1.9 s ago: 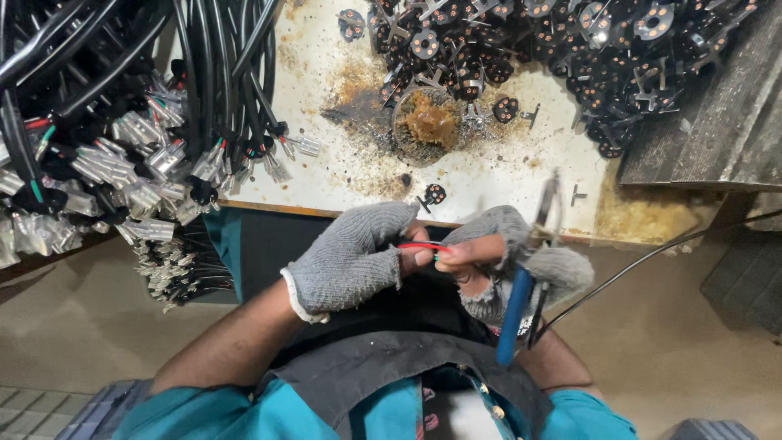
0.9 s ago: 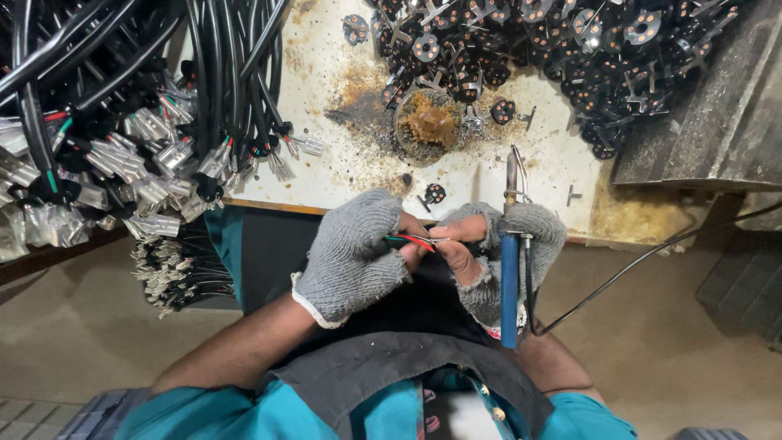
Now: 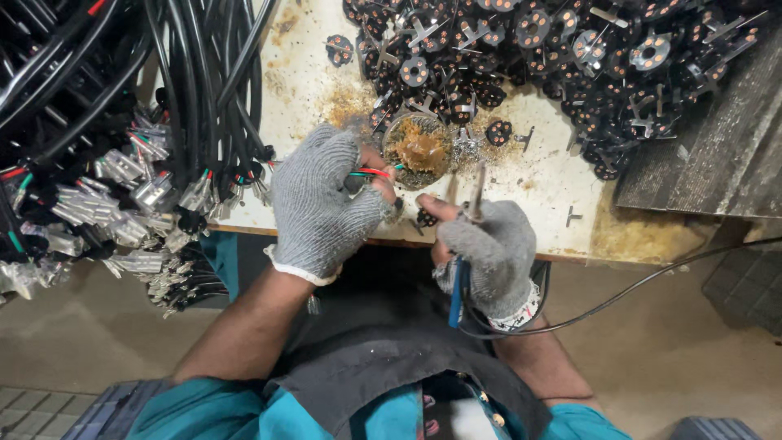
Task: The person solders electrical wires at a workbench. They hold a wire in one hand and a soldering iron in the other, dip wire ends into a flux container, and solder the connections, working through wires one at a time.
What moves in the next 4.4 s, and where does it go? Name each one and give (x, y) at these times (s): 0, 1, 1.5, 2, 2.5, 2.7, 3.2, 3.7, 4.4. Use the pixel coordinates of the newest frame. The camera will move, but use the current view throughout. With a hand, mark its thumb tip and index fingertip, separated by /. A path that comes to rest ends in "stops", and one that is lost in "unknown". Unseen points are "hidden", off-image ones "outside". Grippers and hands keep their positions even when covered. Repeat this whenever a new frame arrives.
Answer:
blue-handled soldering iron: (464, 251) (474, 291) (456, 291) (457, 291) (457, 291) (460, 293) (478, 295) (502, 250) (499, 249)
cable with red and green wires: (369, 172) (402, 227) (408, 227) (407, 225) (408, 226) (408, 226) (407, 222) (409, 222) (406, 243)
left hand: (387, 182)/(375, 174) (399, 233)/(391, 223) (399, 242)/(390, 223) (403, 236)/(389, 218) (400, 237)/(391, 220) (404, 242)/(392, 224) (405, 233)/(393, 215) (406, 228)/(394, 214) (410, 253)/(406, 236)
right hand: (446, 220)/(430, 226) (447, 280)/(456, 264) (438, 263)/(447, 288) (434, 266)/(445, 289) (431, 269)/(445, 291) (434, 267)/(448, 293) (449, 268)/(462, 272) (469, 235)/(501, 208) (432, 244)/(441, 243)

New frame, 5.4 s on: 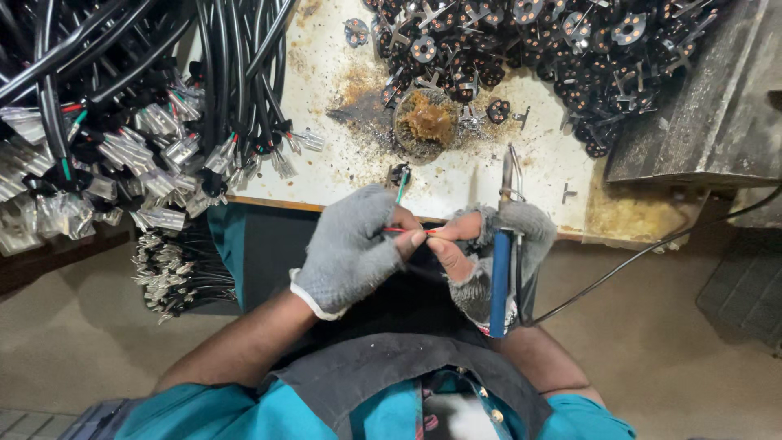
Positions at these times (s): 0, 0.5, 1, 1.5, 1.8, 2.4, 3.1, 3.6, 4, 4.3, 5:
blue-handled soldering iron: (502, 241) (509, 208) (504, 209) (495, 208) (482, 232) (461, 217) (462, 215) (478, 254) (475, 261) (463, 272) (476, 267)
cable with red and green wires: (401, 230) (369, 133) (369, 135) (363, 131) (387, 235) (390, 207) (393, 202) (395, 200) stops
round black contact disc: (401, 175) (364, 76) (363, 83) (353, 78) (418, 199) (415, 198) (415, 195) stops
left hand: (421, 243)/(410, 238) (395, 137)/(379, 133) (394, 142)/(378, 136) (389, 138)/(373, 135) (402, 262)/(396, 253) (400, 218)/(393, 207) (409, 209)/(395, 193) stops
right hand: (437, 240)/(457, 228) (456, 183)/(465, 182) (453, 185)/(460, 181) (449, 186)/(455, 185) (420, 222)/(438, 190) (416, 210)/(422, 186) (422, 210)/(426, 187) (443, 265)/(457, 219) (449, 250)/(453, 234) (439, 260)/(438, 260) (448, 254)/(450, 235)

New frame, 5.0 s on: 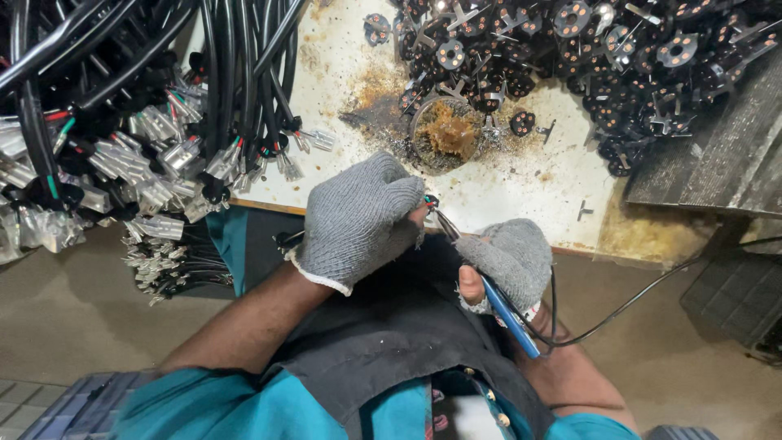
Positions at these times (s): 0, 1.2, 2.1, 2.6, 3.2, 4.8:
blue-handled soldering iron: (485, 281) (573, 205) (496, 242) (501, 207) (486, 234) (479, 237)
round black contact disc: hidden hidden (450, 208) (472, 177) (464, 182) (471, 176)
right hand: (456, 266)/(459, 245) (523, 171)/(567, 156) (464, 208)/(471, 201) (470, 193)/(484, 180) (467, 202)/(463, 200) (459, 217)/(456, 202)

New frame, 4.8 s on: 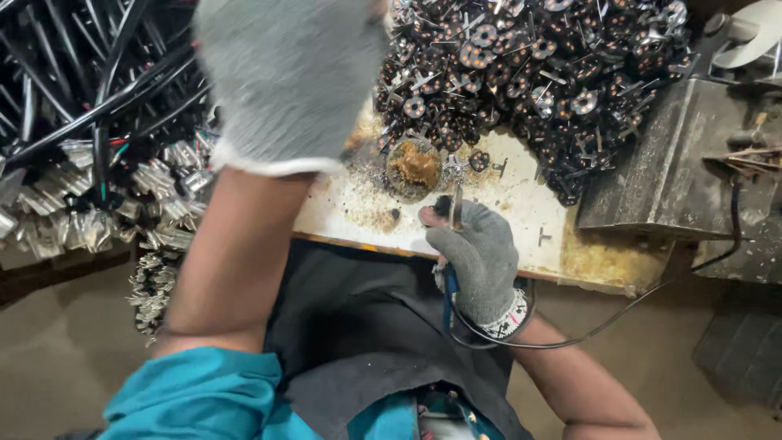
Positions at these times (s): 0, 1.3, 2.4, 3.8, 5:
blue-handled soldering iron: (451, 259) (471, 292) (491, 280) (471, 255) (463, 304)
round black contact disc: (442, 207) (425, 229) (425, 229) (424, 231) (416, 231)
cable with red and green wires: hidden (402, 283) (395, 256) (367, 172) (401, 234)
right hand: (433, 242)/(430, 228) (413, 278)/(423, 276) (423, 264)/(431, 256) (436, 231)/(437, 221) (435, 291)/(443, 274)

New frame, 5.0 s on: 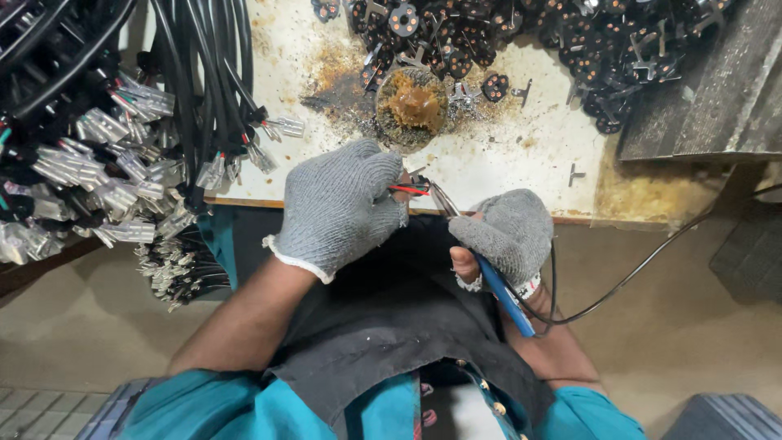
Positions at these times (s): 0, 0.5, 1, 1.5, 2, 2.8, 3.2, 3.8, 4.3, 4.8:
blue-handled soldering iron: (480, 260) (468, 266) (465, 265) (472, 268) (471, 265) (489, 206) (490, 189) (492, 207) (510, 216) (505, 242)
round black contact disc: (419, 185) (419, 185) (419, 185) (419, 185) (419, 185) (421, 183) (424, 184) (415, 190) (409, 168) (393, 169)
cable with red and green wires: (403, 188) (403, 189) (403, 189) (405, 190) (405, 188) (406, 183) (407, 184) (413, 191) (417, 215) (410, 224)
left hand: (404, 196)/(395, 183) (406, 198)/(395, 183) (408, 200)/(394, 185) (409, 199)/(395, 185) (411, 199)/(396, 183) (410, 195)/(397, 175) (412, 198)/(395, 178) (410, 192)/(405, 182) (414, 224)/(420, 209) (414, 234)/(400, 228)
right hand: (447, 249)/(455, 229) (443, 232)/(455, 253) (442, 233)/(449, 245) (442, 244)/(452, 253) (447, 247)/(445, 239) (466, 199)/(484, 158) (443, 181)/(483, 148) (427, 191)/(437, 191) (435, 216)/(456, 202) (431, 227)/(439, 224)

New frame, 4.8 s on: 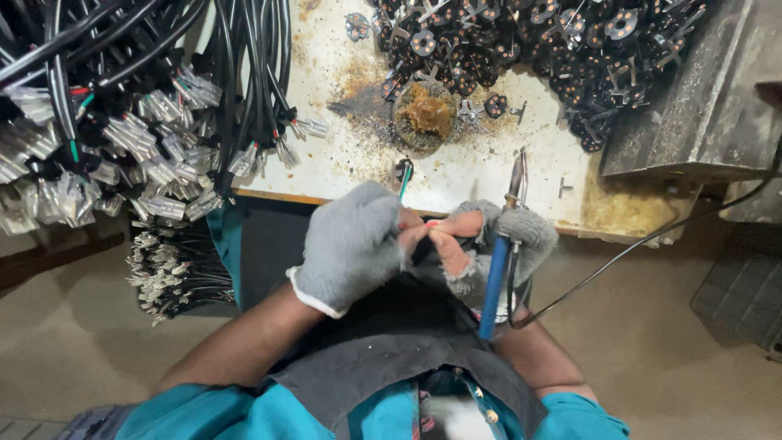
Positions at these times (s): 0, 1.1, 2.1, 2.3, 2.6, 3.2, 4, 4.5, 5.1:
blue-handled soldering iron: (502, 244) (499, 222) (465, 213) (472, 210) (467, 210) (475, 223) (475, 254) (474, 251) (461, 262)
round black contact disc: (404, 170) (370, 69) (424, 194) (419, 184) stops
cable with red and green wires: (415, 225) (375, 126) (401, 213) (397, 195) (398, 195) (403, 188) stops
left hand: (420, 233)/(407, 227) (395, 130)/(379, 127) (412, 233)/(401, 215) (412, 202)/(399, 188) (412, 200)/(404, 187) (414, 197)/(402, 188) (419, 196)/(406, 183) stops
right hand: (435, 229)/(441, 227) (454, 192)/(458, 189) (430, 206)/(424, 186) (420, 199)/(434, 170) (417, 203)/(437, 179) (431, 238)/(445, 186) (447, 239)/(449, 223) (449, 236)/(451, 220) (437, 255)/(437, 235)

